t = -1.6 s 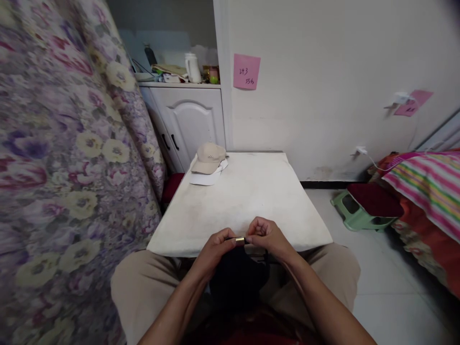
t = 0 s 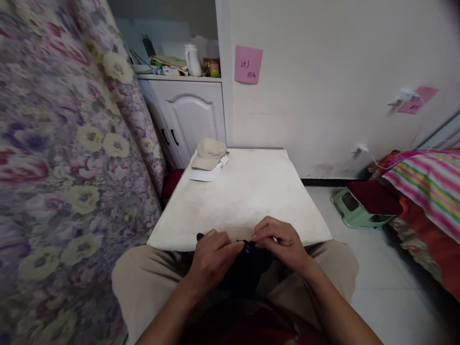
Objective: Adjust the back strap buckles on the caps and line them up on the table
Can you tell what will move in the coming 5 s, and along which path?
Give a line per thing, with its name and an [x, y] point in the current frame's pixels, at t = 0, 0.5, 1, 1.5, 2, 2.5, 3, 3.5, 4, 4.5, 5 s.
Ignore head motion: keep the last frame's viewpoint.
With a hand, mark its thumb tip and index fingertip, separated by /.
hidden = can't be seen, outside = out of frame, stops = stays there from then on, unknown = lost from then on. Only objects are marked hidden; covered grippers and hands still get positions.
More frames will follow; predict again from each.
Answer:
left hand: [236, 248]/[244, 248] [235, 248]/[246, 248] [238, 247]/[245, 247] [238, 247]/[244, 248] [240, 246]/[244, 245] [243, 244]/[248, 243] stops

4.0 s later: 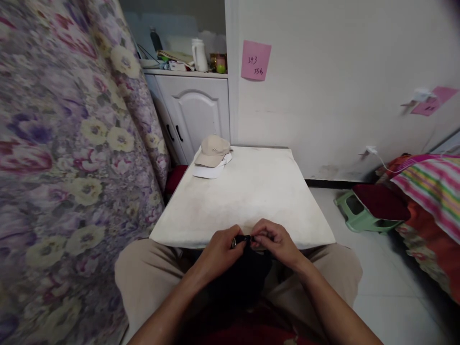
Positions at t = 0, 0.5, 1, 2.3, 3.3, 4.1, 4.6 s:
dark navy baseball cap: [241, 273] [240, 273] [239, 273] [241, 275] [243, 267] [254, 234] [252, 233]
left hand: [245, 242]/[244, 247] [245, 242]/[242, 247] [244, 245]/[242, 247] [252, 248]/[246, 250] [248, 238]/[246, 235] [262, 193]/[258, 197] [247, 194]/[246, 197]
right hand: [255, 238]/[254, 237] [255, 238]/[255, 235] [254, 239]/[248, 236] [254, 242]/[255, 245] [255, 234]/[256, 239] [262, 202]/[260, 195] [260, 204]/[259, 201]

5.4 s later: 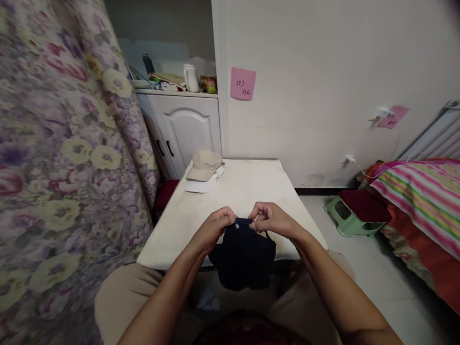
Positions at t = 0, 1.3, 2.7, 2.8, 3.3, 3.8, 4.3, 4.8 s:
dark navy baseball cap: [244, 255] [242, 257] [268, 274] [270, 274] [270, 273] [263, 283] [261, 275] [261, 281]
left hand: [236, 220]/[233, 223] [237, 235]/[235, 230] [258, 245]/[254, 237] [260, 244]/[257, 237] [262, 248]/[256, 246] [256, 250]/[254, 253] stops
right hand: [251, 228]/[253, 221] [242, 221]/[245, 226] [266, 231]/[268, 234] [268, 230]/[269, 233] [270, 231]/[272, 233] [257, 241]/[262, 242] [257, 236]/[258, 237] [257, 248]/[263, 242]

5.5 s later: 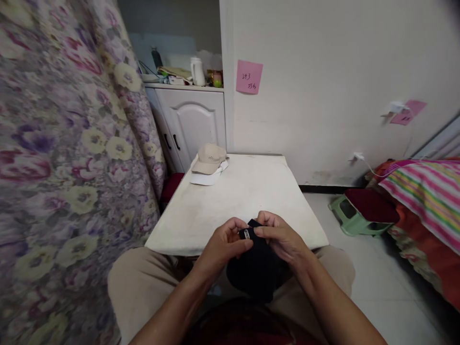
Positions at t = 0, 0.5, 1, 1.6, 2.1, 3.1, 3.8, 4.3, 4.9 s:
dark navy baseball cap: [255, 265] [256, 262] [255, 263] [253, 259] [253, 258] [255, 260] [253, 263] [250, 264] [241, 266]
left hand: [255, 241]/[248, 234] [248, 232]/[247, 231] [250, 229]/[243, 231] [239, 225]/[234, 231] [237, 228]/[232, 233] [242, 231]/[235, 235] [246, 231]/[240, 242] [240, 229]/[237, 239] [235, 226]/[236, 230]
right hand: [256, 232]/[264, 229] [256, 228]/[261, 226] [249, 237]/[254, 231] [253, 234]/[248, 227] [255, 238]/[250, 228] [255, 231]/[252, 221] [255, 222]/[250, 224] [252, 225]/[248, 227] [244, 236]/[242, 232]

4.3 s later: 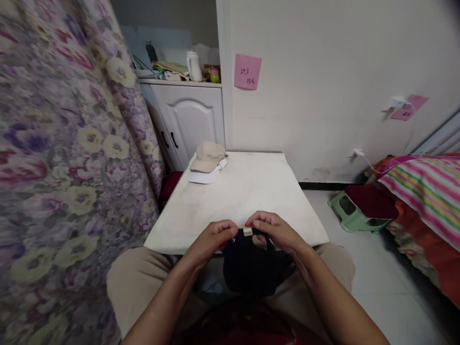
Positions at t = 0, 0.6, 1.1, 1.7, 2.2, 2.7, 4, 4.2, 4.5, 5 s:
left hand: [240, 229]/[237, 239] [235, 226]/[237, 229] [239, 239]/[236, 237] [241, 241]/[239, 238] [243, 240]/[239, 239] [242, 242]/[239, 238] [241, 233]/[241, 236] [242, 234]/[242, 237] [243, 235]/[242, 236] [242, 245]/[244, 245]
right hand: [252, 224]/[248, 226] [245, 236]/[243, 232] [245, 232]/[243, 228] [244, 235]/[245, 231] [246, 227]/[251, 230] [245, 227]/[247, 225] [245, 230]/[246, 225] [247, 229]/[246, 224] [247, 228]/[246, 224] [246, 241]/[246, 233]

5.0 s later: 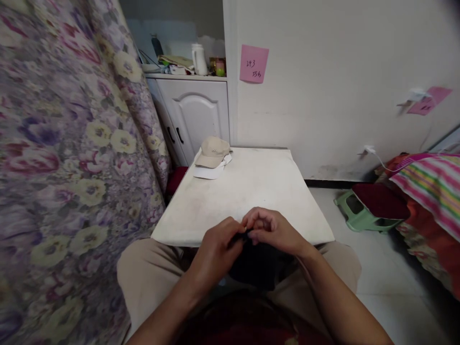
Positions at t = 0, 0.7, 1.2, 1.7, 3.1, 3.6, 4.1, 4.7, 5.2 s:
dark navy baseball cap: [254, 263] [242, 257] [237, 267] [238, 272] [241, 261] [242, 263] [244, 261] [240, 265] [241, 266]
left hand: [244, 240]/[247, 240] [228, 235]/[231, 239] [238, 230]/[236, 234] [240, 237]/[236, 237] [243, 238]/[243, 230] [239, 235]/[245, 227] [239, 238]/[244, 230] [239, 240]/[248, 231] [242, 236]/[240, 233]
right hand: [249, 236]/[249, 228] [252, 238]/[246, 241] [242, 233]/[242, 227] [242, 234]/[242, 229] [247, 235]/[246, 227] [245, 235]/[246, 229] [245, 232]/[245, 230] [246, 236]/[248, 235] [244, 237]/[247, 235]

